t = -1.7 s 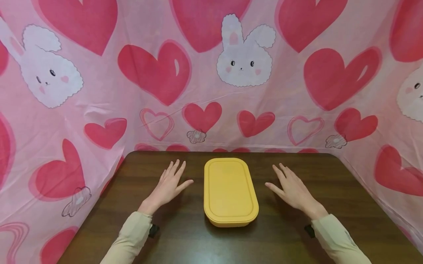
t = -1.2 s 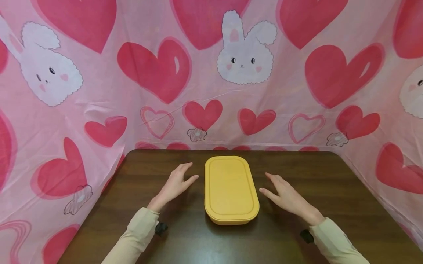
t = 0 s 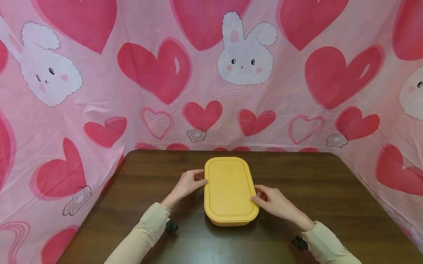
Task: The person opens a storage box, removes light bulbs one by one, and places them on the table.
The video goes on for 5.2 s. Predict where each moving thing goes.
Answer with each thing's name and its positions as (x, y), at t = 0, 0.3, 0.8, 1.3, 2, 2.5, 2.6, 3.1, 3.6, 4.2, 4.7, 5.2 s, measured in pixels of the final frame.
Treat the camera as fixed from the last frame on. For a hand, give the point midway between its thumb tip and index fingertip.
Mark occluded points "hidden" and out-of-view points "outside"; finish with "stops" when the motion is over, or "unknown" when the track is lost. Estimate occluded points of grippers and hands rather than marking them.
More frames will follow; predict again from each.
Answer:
yellow box lid: (230, 188) (230, 188) (230, 188) (229, 185) (218, 183) (206, 185) (203, 185) (189, 186) (174, 188) (161, 191) (156, 193) (154, 197)
left hand: (207, 177) (208, 177) (208, 177) (207, 175) (196, 172) (184, 173) (181, 173) (170, 176) (156, 177) (142, 180) (136, 183) (135, 188)
right hand: (252, 195) (252, 195) (252, 195) (251, 194) (241, 194) (229, 197) (226, 196) (212, 198) (197, 200) (183, 204) (175, 207) (174, 211)

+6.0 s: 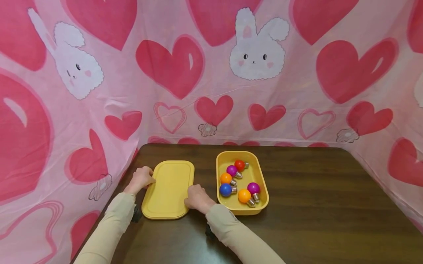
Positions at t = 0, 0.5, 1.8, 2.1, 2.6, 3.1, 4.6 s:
left hand: (151, 183) (150, 184) (168, 169) (177, 167) (193, 166) (206, 172) (222, 181)
right hand: (189, 203) (189, 204) (200, 183) (212, 180) (229, 182) (240, 189) (243, 202)

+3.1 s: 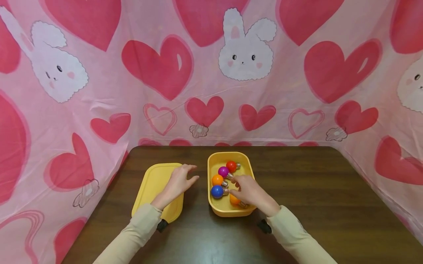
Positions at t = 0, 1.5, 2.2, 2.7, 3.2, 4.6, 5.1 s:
orange light bulb: (235, 199) (234, 200) (234, 198) (240, 185) (248, 176) (270, 173) (271, 174)
left hand: (197, 174) (212, 183) stops
right hand: (231, 191) (234, 203) (233, 201) (240, 189) (248, 179) (271, 174) (273, 175)

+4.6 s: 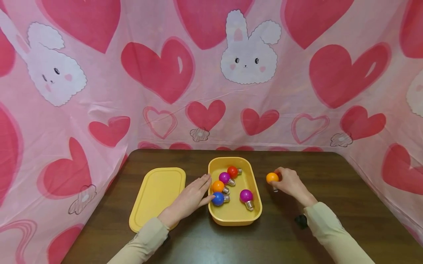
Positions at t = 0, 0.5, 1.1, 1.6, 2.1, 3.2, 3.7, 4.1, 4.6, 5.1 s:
right hand: (274, 180) (276, 181) (275, 182) (276, 182) (275, 182) (274, 183) (275, 181) (274, 178) (266, 179) (255, 184)

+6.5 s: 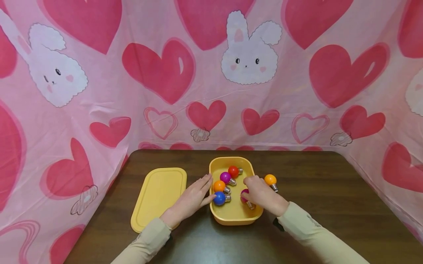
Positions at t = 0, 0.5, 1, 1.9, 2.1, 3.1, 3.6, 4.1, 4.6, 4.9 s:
purple light bulb: (245, 196) (242, 200) (241, 201) (248, 184) (251, 180) (273, 175) (282, 176) (284, 179) stops
right hand: (242, 196) (240, 204) (241, 206) (247, 187) (250, 183) (273, 176) (282, 178) (286, 181) stops

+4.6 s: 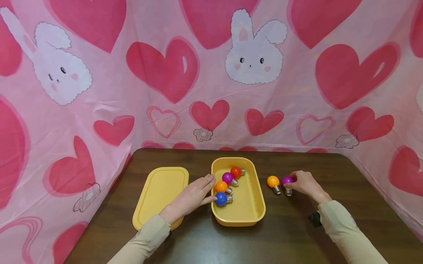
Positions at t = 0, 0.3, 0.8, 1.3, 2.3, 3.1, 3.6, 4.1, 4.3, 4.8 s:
right hand: (290, 184) (289, 184) (289, 185) (289, 184) (289, 185) (290, 183) (289, 177) (279, 172) (275, 171) (261, 169)

